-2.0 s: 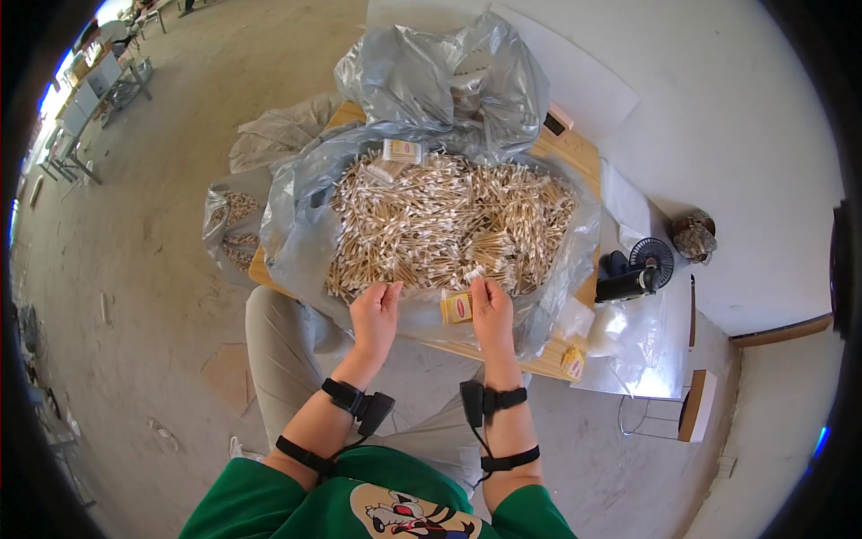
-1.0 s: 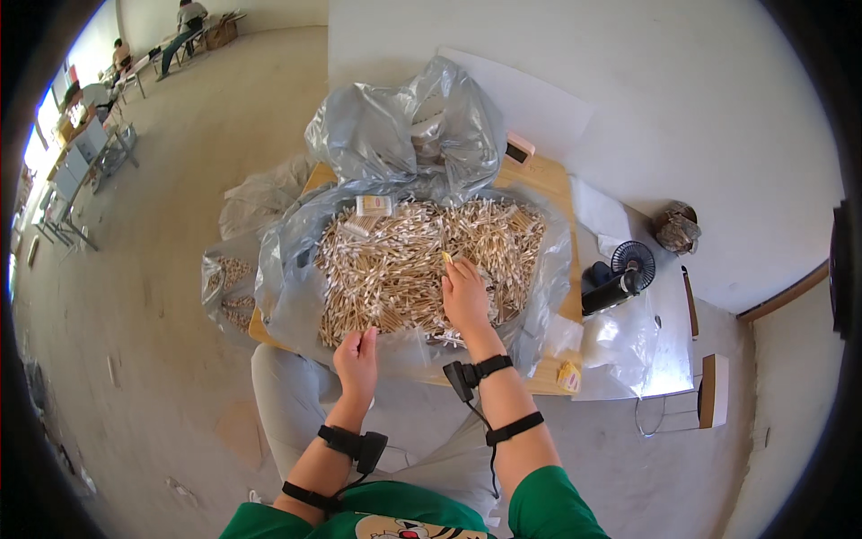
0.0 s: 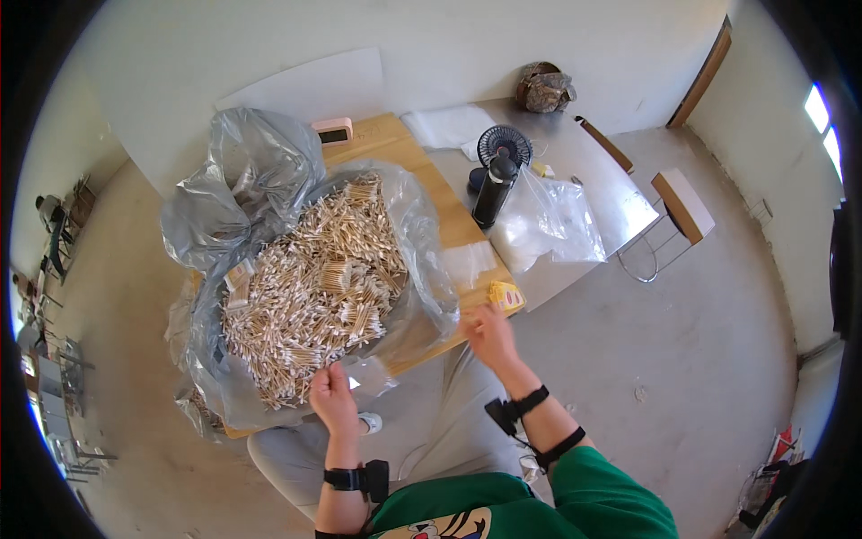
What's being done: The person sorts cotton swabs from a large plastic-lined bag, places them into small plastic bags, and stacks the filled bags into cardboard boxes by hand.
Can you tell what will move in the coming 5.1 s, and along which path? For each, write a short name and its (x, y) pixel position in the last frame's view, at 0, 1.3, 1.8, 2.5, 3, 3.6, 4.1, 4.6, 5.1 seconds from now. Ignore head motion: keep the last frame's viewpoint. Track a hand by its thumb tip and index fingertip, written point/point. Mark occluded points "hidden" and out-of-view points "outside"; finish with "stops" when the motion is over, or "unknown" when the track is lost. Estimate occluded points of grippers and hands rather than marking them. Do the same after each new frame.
small clear plastic bag: (369, 376) (470, 329) (414, 346) hidden hidden hidden hidden hidden hidden
small clear swab packet bag: (237, 298) hidden (246, 308) (361, 368) (367, 376) (355, 376) stops
bundle of cotton swabs: (237, 298) hidden (247, 308) (363, 367) (369, 376) (356, 373) stops
left hand: (334, 363)/(341, 384) (258, 296)/(234, 291) (258, 309)/(243, 317) (356, 377)/(345, 363) (360, 391)/(363, 398) (366, 389)/(367, 394) (367, 393)/(365, 396) (365, 393)/(360, 399) (359, 392)/(352, 399)
right hand: (464, 326)/(466, 312) (482, 339)/(481, 323) (427, 345)/(422, 332) (375, 360)/(373, 344) (381, 367)/(382, 348) (373, 396)/(359, 375) (373, 397)/(360, 374) (371, 397)/(360, 373) (376, 386)/(374, 361)

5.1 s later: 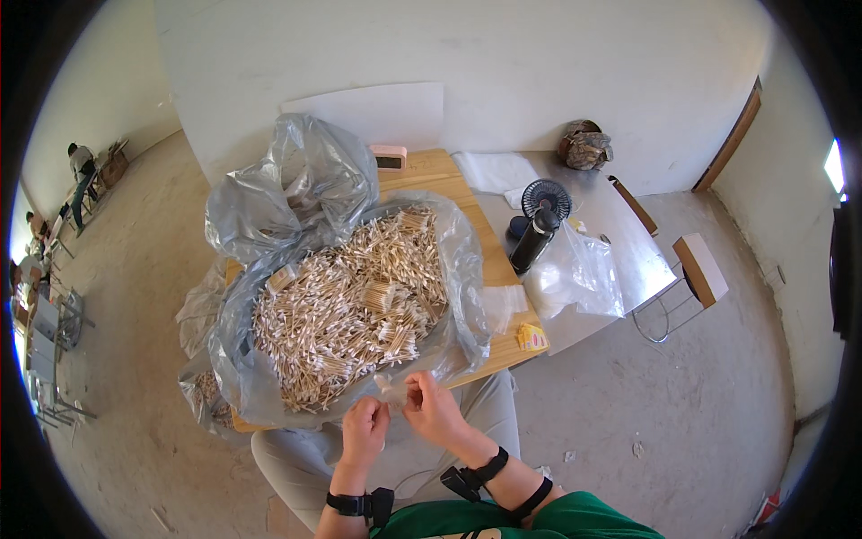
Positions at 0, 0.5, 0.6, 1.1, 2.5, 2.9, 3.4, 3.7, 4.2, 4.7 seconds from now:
small clear swab packet bag: (391, 389) (383, 395) (390, 397) (384, 400) (395, 406) (374, 396) (345, 378) (362, 383) (349, 399) (414, 401)
yellow paper label: hidden hidden hidden hidden (395, 406) (376, 394) (348, 376) (384, 380) (503, 338) (532, 337)
bundle of cotton swabs: (385, 385) (380, 396) (388, 397) hidden (402, 405) (404, 389) (391, 299) stops
left hand: (386, 408)/(379, 413) (392, 414)/(384, 416) (385, 402)/(374, 400) (392, 405)/(384, 402) (369, 393)/(363, 405) (341, 385)/(344, 400) (309, 373)/(319, 389) (339, 368)/(334, 380) (311, 381)/(320, 397) (382, 379)/(383, 396)
right hand: (405, 404)/(408, 381) (406, 401)/(405, 392) (414, 391)/(413, 384) (396, 395)/(394, 388) (410, 378)/(410, 386) (406, 363)/(412, 375) (395, 308)/(401, 299) (395, 368)/(379, 376) (504, 338)/(509, 340) (472, 370)/(477, 356)

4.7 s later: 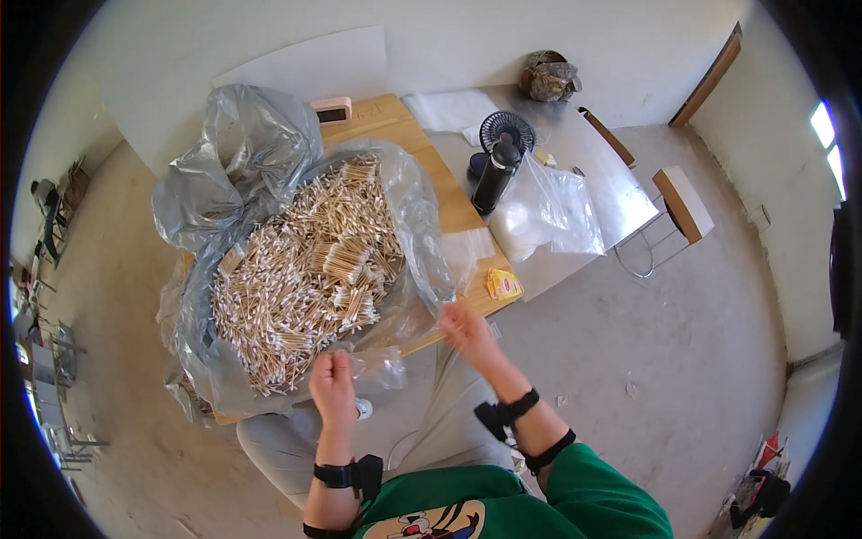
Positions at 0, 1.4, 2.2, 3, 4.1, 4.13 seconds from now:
handful of loose cotton swabs: hidden hidden (352, 225) (345, 218) (364, 150) (359, 145)
left hand: (341, 351)/(345, 368) (290, 342)/(265, 324) stops
right hand: (439, 327)/(443, 311) (321, 300)/(322, 266) (354, 268)/(332, 225) (333, 192)/(318, 166) (366, 162)/(369, 145) (365, 155)/(368, 140)

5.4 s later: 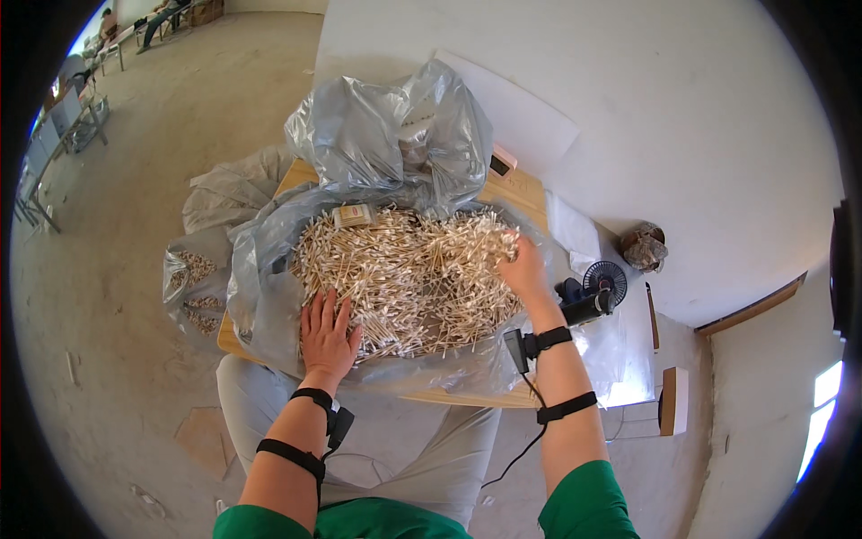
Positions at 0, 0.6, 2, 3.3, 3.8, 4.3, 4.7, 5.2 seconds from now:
small clear swab packet bag: (353, 216) (353, 216) (353, 216) (433, 276) (434, 314) (425, 328) (404, 355) (409, 363)
bundle of cotton swabs: (353, 216) (353, 216) (353, 216) (433, 276) (434, 314) (426, 326) (424, 339) (421, 355)
left hand: (357, 328)/(346, 299) (356, 329)/(346, 299) (360, 326)/(351, 297) (359, 324)/(348, 297) (357, 292)/(351, 290) (411, 350)/(414, 356) (395, 352)/(389, 360) (414, 370)/(396, 374)
right hand: (504, 261)/(508, 234) (462, 288)/(474, 260) (438, 323)/(453, 294) (434, 292)/(444, 278) (436, 327)/(449, 315) (419, 350)/(427, 339) (417, 369)/(419, 357) (423, 379)/(423, 365)

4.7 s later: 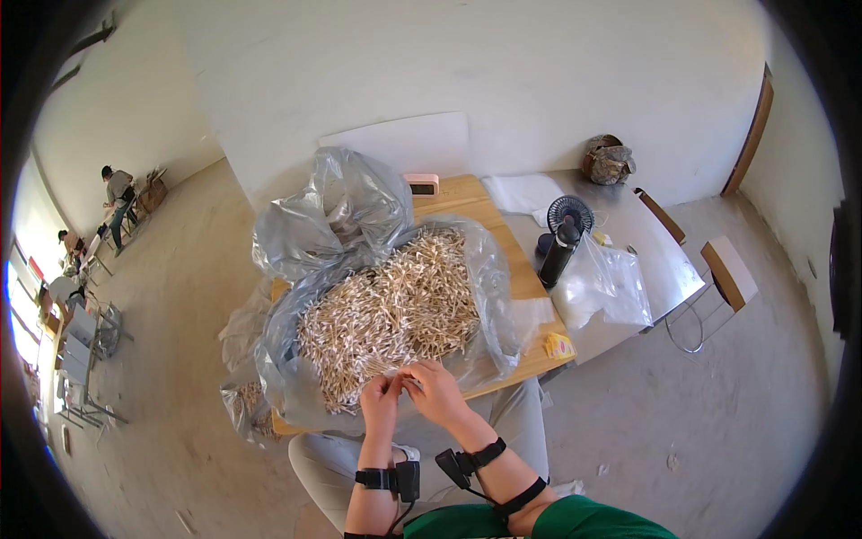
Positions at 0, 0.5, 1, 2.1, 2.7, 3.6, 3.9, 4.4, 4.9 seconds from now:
bundle of cotton swabs: (411, 356) (412, 370) (414, 383) (412, 386) (421, 388) (402, 387) (419, 389) (412, 380) (430, 377)
left hand: (397, 378)/(397, 387) (408, 383)/(397, 393) (409, 393)/(403, 395) (393, 373)/(390, 378) (399, 369)/(402, 377) (381, 372)/(385, 365) (382, 369)/(388, 367) (377, 371)/(378, 378) (372, 374)/(371, 391)
right hand: (408, 381)/(402, 371) (416, 386)/(409, 375) (427, 376)/(421, 369) (415, 363)/(415, 364) (419, 358)/(419, 363) (428, 351)/(423, 355) (421, 359)/(419, 361) (430, 362)/(419, 376) (444, 354)/(440, 362)

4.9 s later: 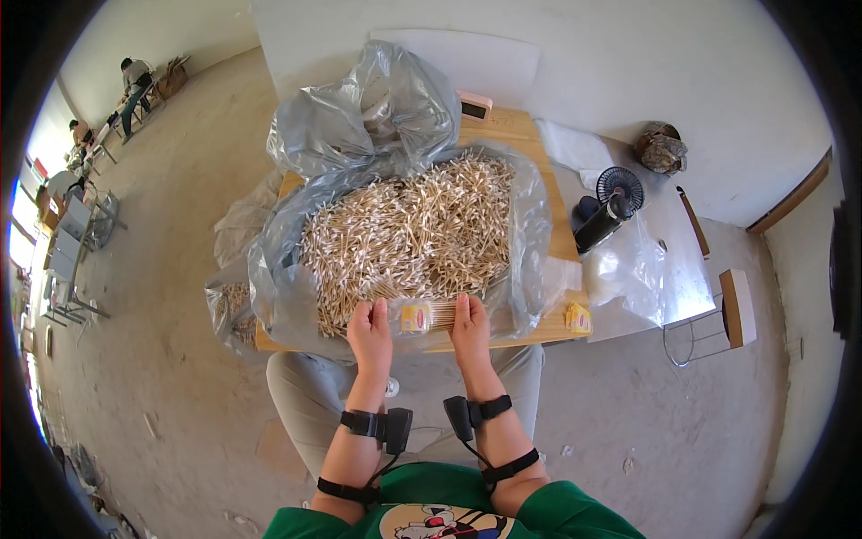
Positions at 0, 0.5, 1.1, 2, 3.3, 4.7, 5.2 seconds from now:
small clear swab packet bag: (411, 317) (397, 300) (372, 311) (511, 328) (563, 279) hidden hidden
yellow paper label: (416, 317) (399, 302) (499, 295) (579, 321) stops
bundle of cotton swabs: (440, 315) (449, 277) (446, 276) (446, 276) (446, 276) hidden hidden
large gray plastic bag of packed swabs: (364, 115) (364, 115) (364, 115) (364, 115) (364, 115) (355, 123) (346, 117)
left hand: (382, 302)/(376, 320) (373, 284)/(370, 300) (348, 290)/(345, 303) (487, 324)/(483, 329) (520, 333)/(524, 317) (362, 289)/(352, 265) (364, 294)/(353, 271)
right hand: (464, 295)/(456, 302) (456, 274)/(474, 265) (506, 299)/(504, 298) (523, 334)/(531, 323) (567, 282)/(575, 274) (303, 155)/(309, 137) (268, 135)/(264, 114)

